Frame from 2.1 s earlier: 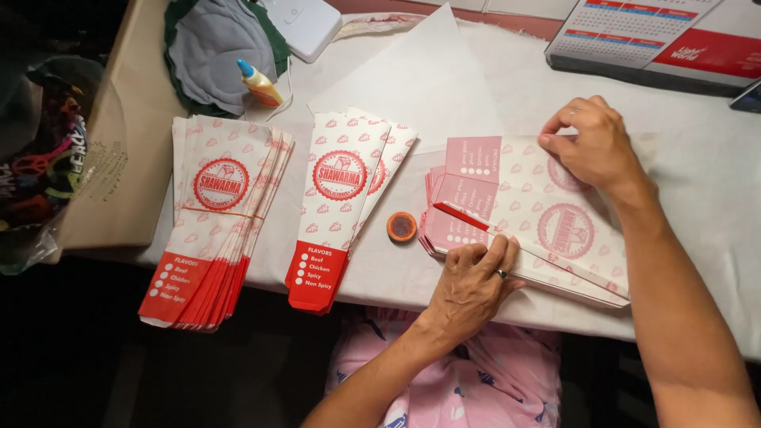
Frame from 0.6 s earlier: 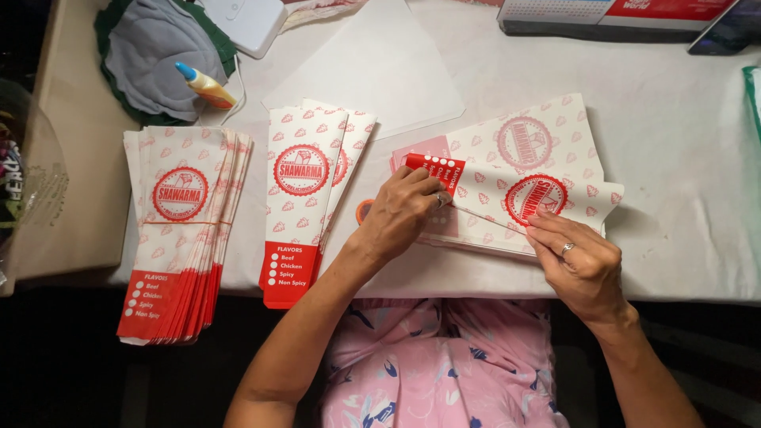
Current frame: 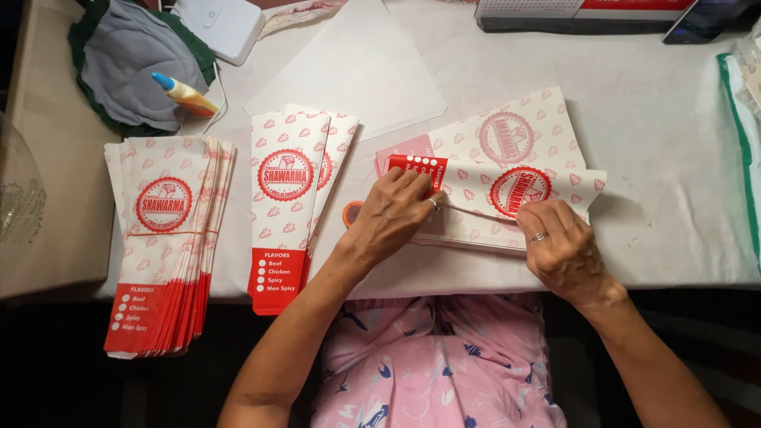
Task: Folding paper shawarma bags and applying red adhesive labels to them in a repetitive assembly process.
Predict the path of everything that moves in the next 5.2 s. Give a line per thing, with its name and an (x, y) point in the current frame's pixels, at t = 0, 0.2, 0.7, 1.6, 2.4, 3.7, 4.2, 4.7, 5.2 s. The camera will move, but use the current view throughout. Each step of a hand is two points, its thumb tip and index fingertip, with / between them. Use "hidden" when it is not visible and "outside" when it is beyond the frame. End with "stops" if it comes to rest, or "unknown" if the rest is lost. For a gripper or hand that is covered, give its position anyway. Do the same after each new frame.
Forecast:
red and white shawarma paper bag: (499, 193) (499, 192) (497, 191) (497, 193) (502, 190) (484, 193) (498, 193) (479, 200) (482, 201)
small round orange cap: (353, 215) (353, 215) (353, 215) (353, 215) (351, 217) (461, 165) (581, 171) (476, 172) (523, 179)
left hand: (431, 197)/(432, 198) (435, 200)/(436, 200) (435, 201)/(444, 210) (454, 211)/(481, 200) (503, 288)/(492, 238) (495, 293)/(497, 215) (492, 296)/(494, 215) (477, 293)/(484, 224) (471, 294)/(482, 224)
right hand: (528, 216)/(524, 218) (519, 220)/(522, 222) (549, 228)/(548, 233) (580, 244)/(534, 229) (347, 221)/(349, 217) (466, 178)/(457, 163) (582, 179)/(578, 166) (482, 190)/(472, 170) (525, 195)/(520, 174)

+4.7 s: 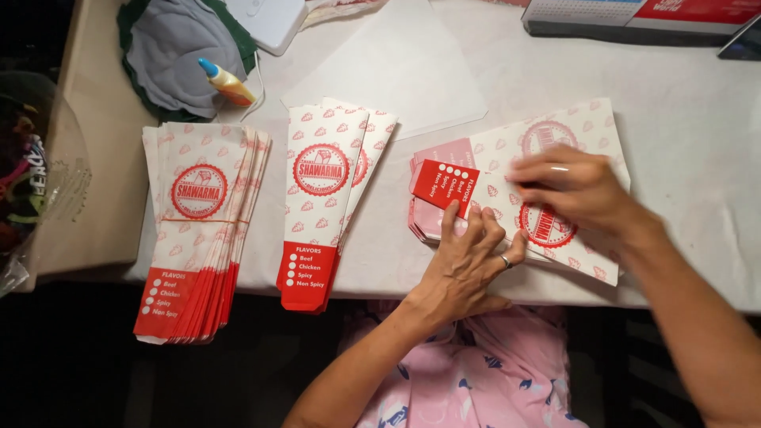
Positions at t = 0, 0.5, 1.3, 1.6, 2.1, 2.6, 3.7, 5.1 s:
red and white shawarma paper bag: (518, 209) (520, 211) (516, 213) (522, 213) (521, 212) (374, 168) (322, 200) (322, 200)
small round orange cap: (518, 181) (567, 191) (468, 175) (647, 215) (660, 223) (679, 226) (692, 229) (692, 229)
left hand: (506, 304)/(522, 235) (499, 304)/(518, 234) (499, 302)/(516, 234) (529, 321)/(525, 229) (498, 224)/(503, 231) (333, 192)/(343, 180) (428, 247)/(417, 203) (429, 239)/(428, 193)
right hand: (521, 199)/(512, 178) (566, 207)/(563, 185) (465, 189)/(458, 171) (643, 222)/(648, 204) (650, 220)/(659, 204) (677, 220)/(675, 210) (589, 263)/(615, 230) (593, 275)/(627, 248)

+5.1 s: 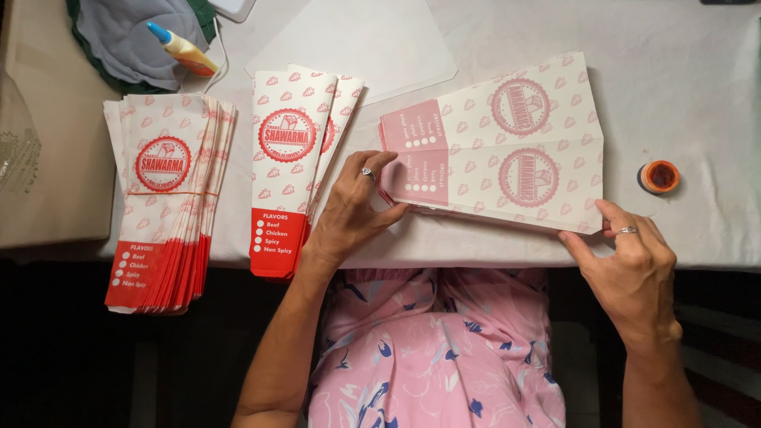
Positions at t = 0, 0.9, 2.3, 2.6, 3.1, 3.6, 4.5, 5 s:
left hand: (400, 202)/(394, 153) (413, 202)/(395, 173) (415, 202)/(401, 170) (416, 197)/(403, 171) (415, 188)/(403, 169) (416, 200)/(401, 168) stops
right hand: (567, 233)/(598, 204) (537, 212)/(538, 204) (490, 206)/(490, 206) (489, 204)/(492, 204) (485, 203)/(492, 205) stops

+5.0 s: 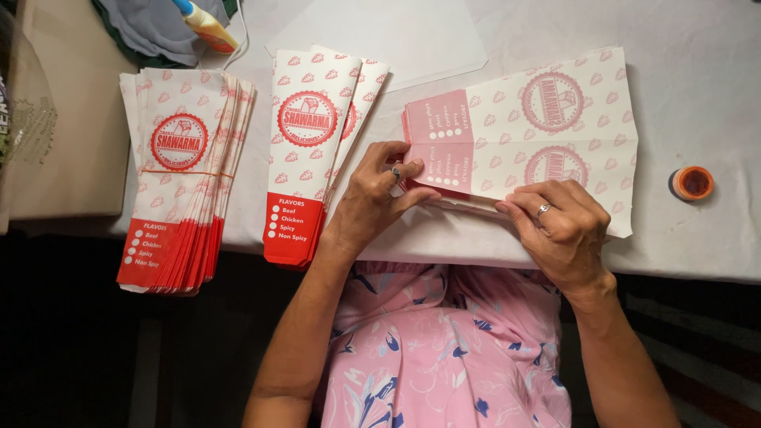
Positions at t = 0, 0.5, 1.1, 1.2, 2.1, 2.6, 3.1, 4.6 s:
left hand: (436, 191)/(423, 162) (434, 195)/(423, 161) (430, 186)/(423, 161) (433, 193)/(423, 160) (429, 192)/(423, 161) (428, 195)/(425, 169) (423, 187)/(420, 185) (424, 175)/(452, 189)
right hand: (502, 199)/(510, 202) (499, 204)/(510, 202) (500, 202)/(510, 201) (503, 200)/(510, 201) (475, 194)/(479, 196) (473, 195)/(479, 197) (474, 197)/(480, 200) (479, 193)/(480, 186)

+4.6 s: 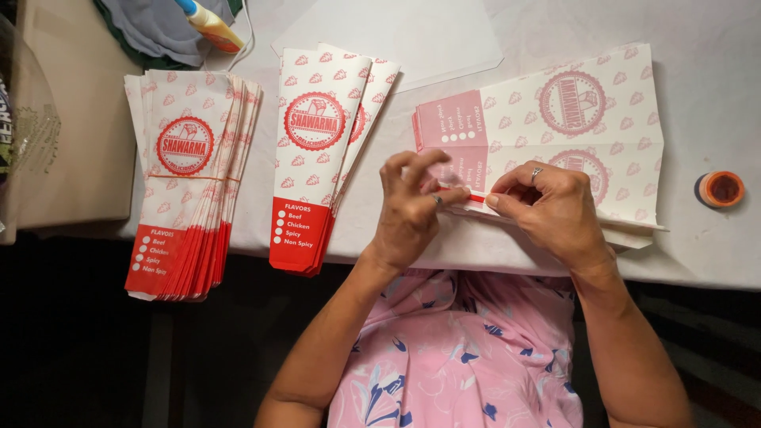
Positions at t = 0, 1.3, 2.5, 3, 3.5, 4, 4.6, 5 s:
small round orange cap: (721, 189) (721, 189) (721, 189) (721, 189) (713, 187) (658, 240) (574, 225) (615, 231)
left hand: (436, 181)/(465, 196) (500, 271)/(531, 205) (512, 273)/(550, 205) (510, 272)/(548, 204) (510, 271)/(548, 205) stops
right hand: (493, 200)/(495, 193) (554, 207)/(568, 211) (588, 215)/(608, 220) (641, 225)/(651, 226) (685, 191)/(710, 185) (638, 250)/(660, 234) (558, 233)/(567, 219) (600, 237)/(614, 223)

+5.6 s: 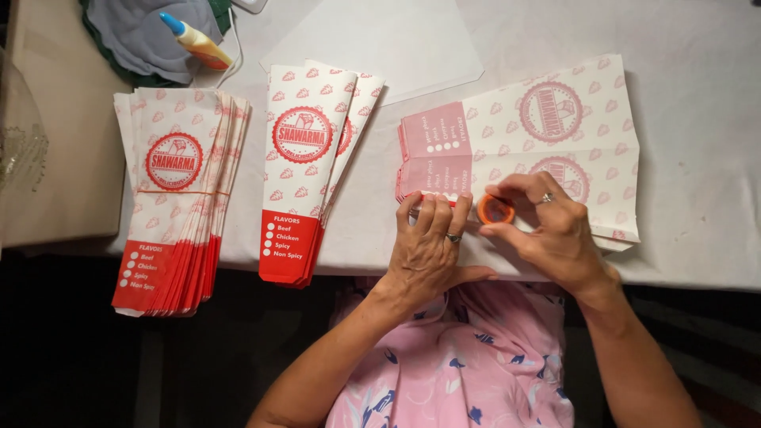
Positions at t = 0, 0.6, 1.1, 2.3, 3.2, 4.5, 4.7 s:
red and white shawarma paper bag: (524, 155) (527, 156) (524, 154) (527, 156) (525, 157) (522, 212) (531, 175)
small round orange cap: (495, 210) (465, 201) hidden (375, 187) stops
left hand: (495, 275)/(471, 194) (499, 266)/(482, 198) (459, 206)/(454, 193) (445, 234)/(467, 216) (475, 227)/(484, 213) (505, 250)/(490, 215) (502, 248)/(490, 210)
right hand: (481, 224)/(497, 187) (478, 225)/(495, 191) (505, 230)/(513, 212) (513, 211)/(519, 214) (524, 208)/(514, 214) (524, 212)/(521, 212) (583, 169)/(579, 172)

